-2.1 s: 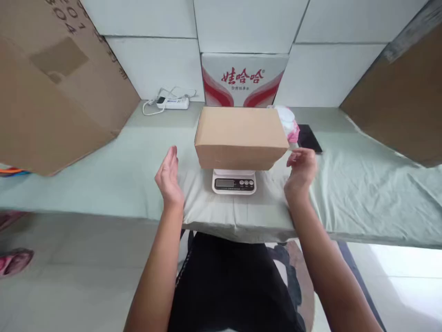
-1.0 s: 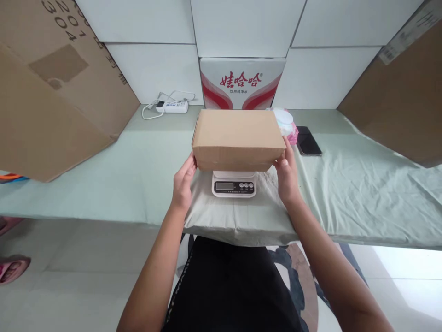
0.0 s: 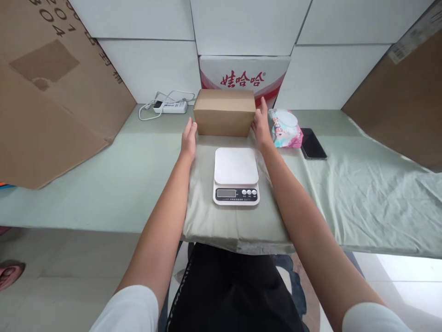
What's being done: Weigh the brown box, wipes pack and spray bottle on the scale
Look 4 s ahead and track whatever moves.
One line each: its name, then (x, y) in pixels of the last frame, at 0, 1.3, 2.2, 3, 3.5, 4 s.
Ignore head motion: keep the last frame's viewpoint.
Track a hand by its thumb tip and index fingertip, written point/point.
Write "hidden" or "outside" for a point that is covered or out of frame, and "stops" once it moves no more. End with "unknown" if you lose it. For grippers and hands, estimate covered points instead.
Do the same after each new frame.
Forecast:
pink and teal wipes pack: (286, 129) (283, 126) (230, 159) (233, 159) (232, 159) (240, 158)
right hand: (255, 103)/(259, 94) (288, 124)/(284, 119) (241, 173)/(220, 144) (244, 169)/(235, 138) (237, 175)/(220, 141) (241, 171)/(226, 142)

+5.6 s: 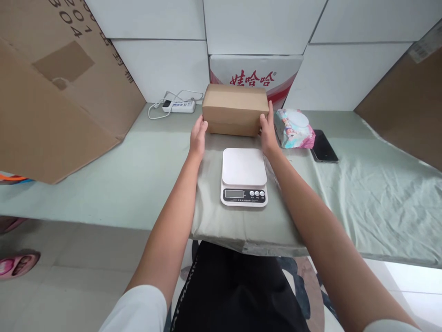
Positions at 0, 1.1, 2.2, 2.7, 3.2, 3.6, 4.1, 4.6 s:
small brown cardboard box: (235, 110) (259, 149) (256, 149) (240, 101) (229, 113) stops
pink and teal wipes pack: (295, 129) (295, 129) (295, 129) (295, 129) (295, 129) (290, 130) (295, 131) (253, 153)
left hand: (207, 119)/(208, 112) (203, 179)/(202, 160) (200, 175)/(204, 155) (192, 116)/(201, 113) (199, 119)/(198, 115) (187, 118)/(187, 115) stops

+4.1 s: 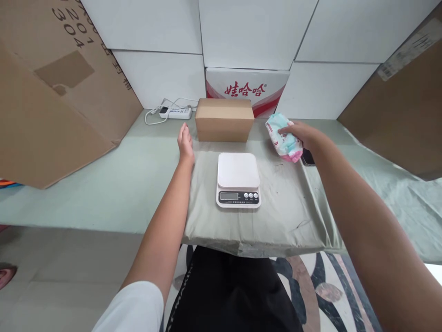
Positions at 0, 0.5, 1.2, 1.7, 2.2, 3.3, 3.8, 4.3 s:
pink and teal wipes pack: (285, 137) (247, 158) (235, 166) (239, 165) (239, 165) (231, 167) (260, 162) (280, 138)
right hand: (277, 135)/(281, 129) (248, 170)/(233, 134) (237, 177)/(217, 155) (283, 155)/(285, 154) (277, 167)/(279, 165) (227, 185)/(215, 144) (253, 160)/(252, 140) (274, 133)/(283, 126)

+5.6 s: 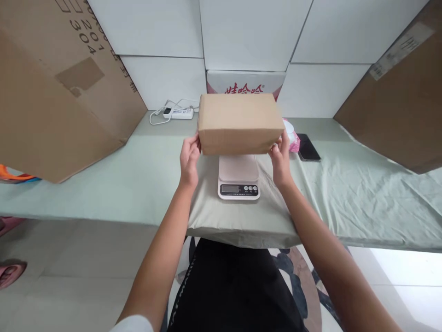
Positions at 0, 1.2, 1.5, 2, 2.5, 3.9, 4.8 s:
small brown cardboard box: (240, 124) (246, 148) (246, 148) (247, 147) (225, 117) (222, 123) (222, 123)
pink and teal wipes pack: (292, 136) (292, 136) (292, 136) (292, 136) (292, 136) (281, 137) (231, 160)
left hand: (197, 145)/(201, 133) (198, 171)/(199, 154) (198, 170)/(200, 154) (201, 171)/(206, 152) (194, 121)/(198, 116) (192, 127)/(193, 123) (190, 128)/(190, 122)

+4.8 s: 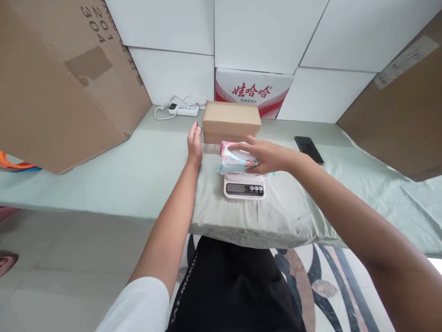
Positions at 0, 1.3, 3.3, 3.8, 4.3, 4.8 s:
small brown cardboard box: (231, 121) (231, 121) (247, 118) (260, 150) stops
pink and teal wipes pack: (242, 159) (241, 158) (301, 142) stops
left hand: (198, 125)/(197, 120) (199, 125)/(199, 119) (201, 132)/(209, 124) (207, 166)/(213, 152) stops

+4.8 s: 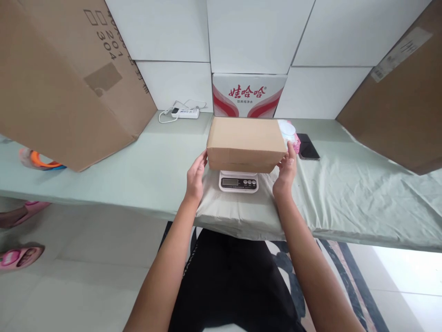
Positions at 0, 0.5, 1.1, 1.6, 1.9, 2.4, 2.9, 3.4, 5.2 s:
small brown cardboard box: (247, 144) (243, 114) (230, 119) stops
pink and teal wipes pack: (290, 135) (290, 135) (290, 135) (290, 135) (280, 134) (265, 137) (243, 142) (236, 154) hidden
left hand: (201, 162)/(207, 149) (202, 131)/(208, 122) (203, 124)/(205, 122) (193, 123)/(195, 120) (189, 124)/(193, 119) (192, 124)/(195, 120) (193, 121)/(196, 119) stops
right hand: (290, 158)/(291, 140) (282, 126)/(284, 107) (255, 121)/(250, 112) (264, 113)/(268, 98) (265, 139)/(284, 121) unknown

